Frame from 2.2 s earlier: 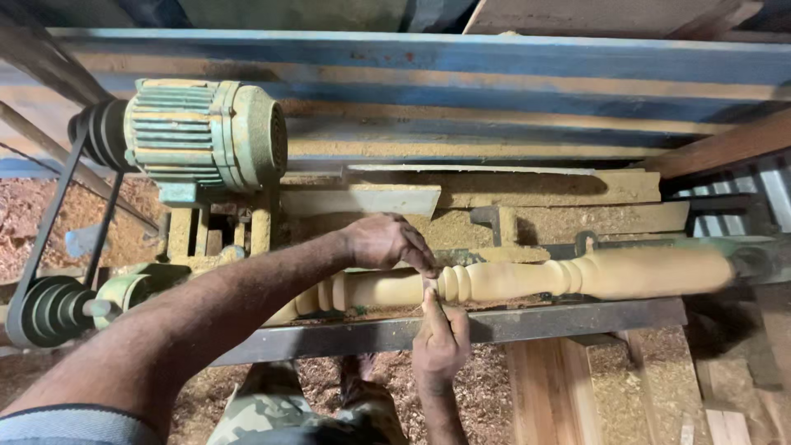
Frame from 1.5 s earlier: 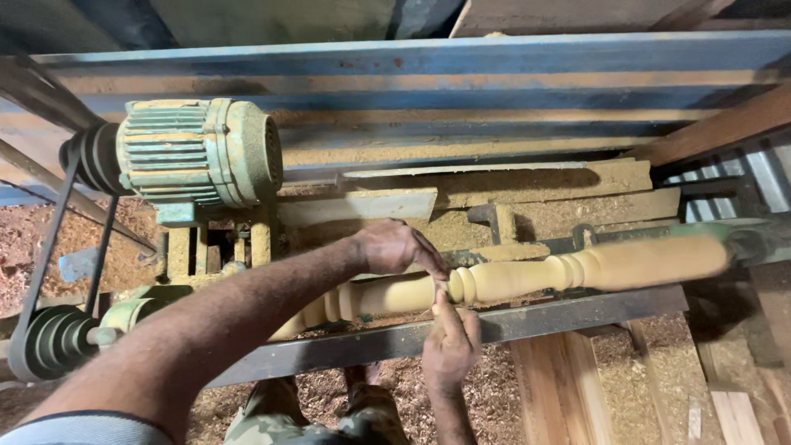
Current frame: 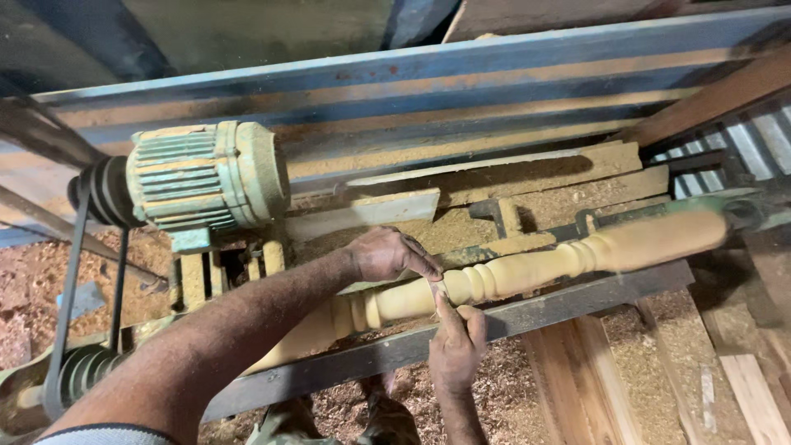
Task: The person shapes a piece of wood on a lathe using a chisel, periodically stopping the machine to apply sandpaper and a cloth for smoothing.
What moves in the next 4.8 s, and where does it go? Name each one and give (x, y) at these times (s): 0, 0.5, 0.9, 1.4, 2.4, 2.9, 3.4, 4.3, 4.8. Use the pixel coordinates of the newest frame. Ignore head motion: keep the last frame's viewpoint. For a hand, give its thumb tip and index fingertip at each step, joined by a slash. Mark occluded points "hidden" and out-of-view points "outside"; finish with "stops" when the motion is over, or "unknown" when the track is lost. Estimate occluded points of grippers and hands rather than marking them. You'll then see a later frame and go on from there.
worn brownish sandpaper strip: (438, 288) (436, 289) (415, 290) (404, 290) (454, 285) (473, 250) (397, 290) (377, 292) (425, 323)
left hand: (407, 260)/(438, 282) (410, 261)/(437, 283) (386, 259)/(416, 283) (376, 268)/(404, 283) (436, 250)/(466, 275) (449, 284)/(445, 290) (397, 290)/(387, 272) (381, 293)/(379, 284) (421, 313)/(420, 305)
right hand: (442, 313)/(441, 296) (439, 313)/(438, 297) (416, 306)/(413, 294) (408, 311)/(402, 297) (472, 311)/(487, 287) (469, 306)/(478, 284) (402, 314)/(412, 304) (386, 314)/(393, 310) (469, 377)/(470, 366)

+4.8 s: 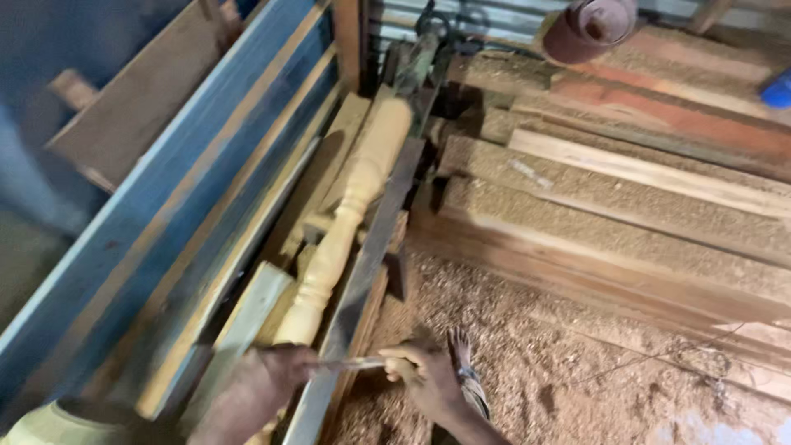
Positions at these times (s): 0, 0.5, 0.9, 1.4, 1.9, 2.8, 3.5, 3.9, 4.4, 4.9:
worn brownish sandpaper strip: (346, 363) (437, 295) (486, 210) (520, 211) stops
pale folded sandpaper strip: (530, 174) (530, 174) (561, 186) (506, 213) (468, 232) (393, 270) (408, 356) (404, 345) (376, 430) (327, 428)
left hand: (308, 372)/(305, 368) (428, 295)/(425, 296) (502, 215)/(478, 201) (476, 208)/(476, 206) (370, 370)/(364, 358) (370, 373)/(352, 353) (394, 369)/(383, 339) (402, 405)/(398, 410) (407, 409)/(370, 338) (342, 413)/(346, 386)
right hand: (389, 360)/(382, 352) (554, 223)/(562, 212) (559, 228)/(567, 217) (514, 263)/(510, 263) (459, 232)/(452, 233) (421, 263)/(420, 264) (444, 292)/(447, 296) (416, 316)/(408, 312) (424, 283)/(419, 283) (405, 395)/(411, 401)

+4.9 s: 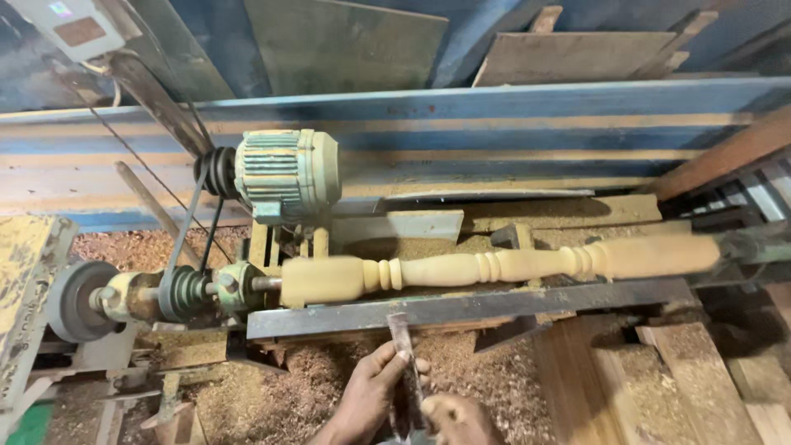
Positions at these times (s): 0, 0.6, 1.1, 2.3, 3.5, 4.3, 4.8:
pale folded sandpaper strip: (403, 352) (403, 295) (398, 269) (399, 273) (403, 287) (382, 282) (386, 282)
left hand: (405, 354)/(422, 346) (398, 277)/(376, 280) (393, 278)/(398, 260) (395, 276)/(398, 268) (392, 267)/(393, 263) (377, 277)/(369, 260) (379, 282)/(371, 262)
right hand: (429, 403)/(425, 409) (422, 313)/(422, 306) (395, 283)/(401, 278) (395, 289)/(399, 285) (407, 300)/(416, 297) (397, 297)/(403, 293) (397, 287)/(405, 291)

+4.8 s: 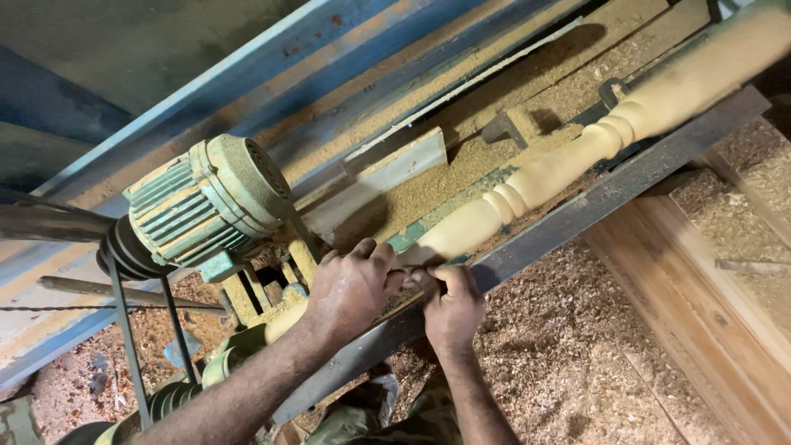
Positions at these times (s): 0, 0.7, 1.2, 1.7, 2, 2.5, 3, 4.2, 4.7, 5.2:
pale folded sandpaper strip: (409, 276) (420, 267) (404, 280) (423, 261) (405, 276) (389, 284) (390, 283) (405, 279) (391, 279) (386, 281)
left hand: (404, 284)/(382, 267) (416, 261)/(397, 246) (395, 279)/(381, 261) (416, 269)/(409, 240) (378, 267)/(411, 267) (385, 291)/(393, 281) (382, 283)/(379, 268) (381, 269)/(399, 252) (355, 270)/(385, 273) (356, 276)/(373, 272)
right hand: (422, 269)/(432, 269) (424, 264)/(440, 268) (406, 279)/(421, 273) (434, 273)/(442, 265) (414, 292)/(415, 281) (393, 296)/(392, 286) (395, 293)/(401, 291) (416, 299)/(422, 279) (404, 302)/(398, 287) (397, 303)/(387, 288)

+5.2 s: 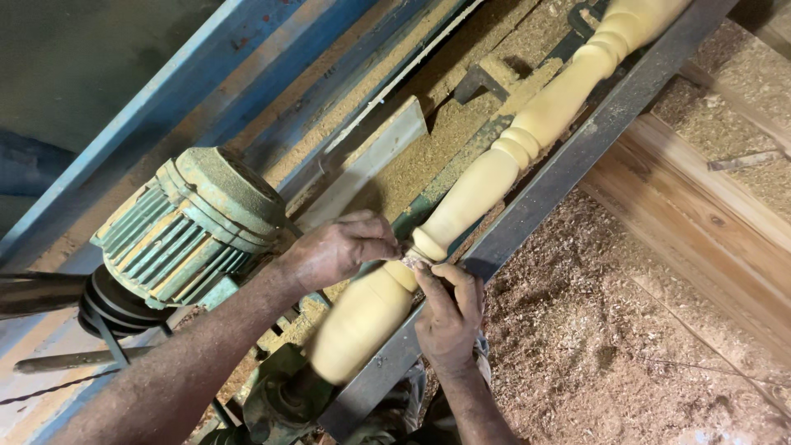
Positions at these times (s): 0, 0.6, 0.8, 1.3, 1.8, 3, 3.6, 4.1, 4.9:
pale folded sandpaper strip: (414, 260) (416, 262) (413, 261) (416, 264) (419, 270) (427, 268) (435, 263) (423, 263) (409, 274)
left hand: (379, 263)/(397, 255) (379, 265)/(401, 256) (373, 266)/(396, 256) (404, 268)/(412, 253) (405, 276)/(406, 259) (416, 277)/(414, 261) (418, 251)/(433, 237) (391, 273)/(406, 259) (373, 272)/(401, 267)
right hand: (432, 279)/(419, 266) (430, 278)/(419, 265) (430, 279)/(418, 265) (433, 277)/(442, 268) (428, 280)/(435, 287) (429, 274)/(436, 285) (444, 272)/(449, 266) (439, 279)/(430, 265) (430, 295)/(416, 279)

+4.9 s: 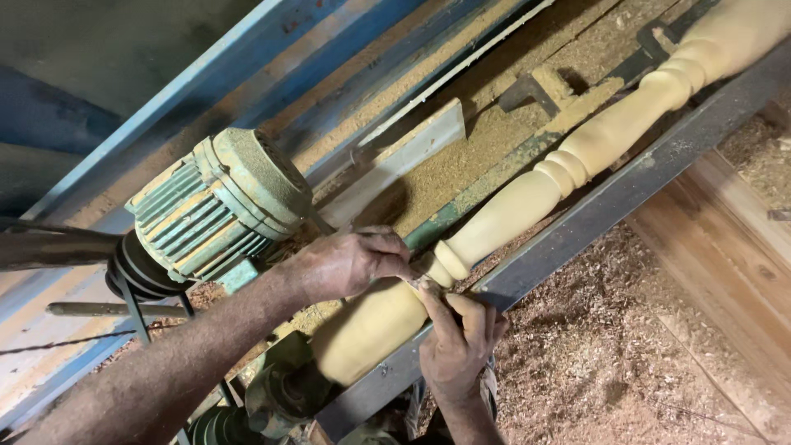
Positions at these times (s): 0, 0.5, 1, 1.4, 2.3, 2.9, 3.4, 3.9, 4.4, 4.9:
pale folded sandpaper strip: (420, 283) (392, 325) (423, 289) (420, 268) (418, 272) (411, 273) (419, 275) (421, 276) (425, 274) (427, 276)
left hand: (385, 275)/(413, 275) (382, 348)/(391, 326) (415, 279)/(407, 272) (415, 259)/(406, 250) (411, 266)/(401, 244) (412, 269)/(401, 250) (417, 266)/(402, 247) (416, 266)/(402, 248) stops
right hand: (439, 307)/(427, 289) (402, 350)/(403, 334) (448, 302)/(440, 294) (440, 285)/(438, 263) (428, 285)/(423, 275) (427, 285)/(423, 276) (430, 283)/(427, 276) (431, 286)/(428, 278) (435, 285)/(433, 277) (437, 287)/(436, 276)

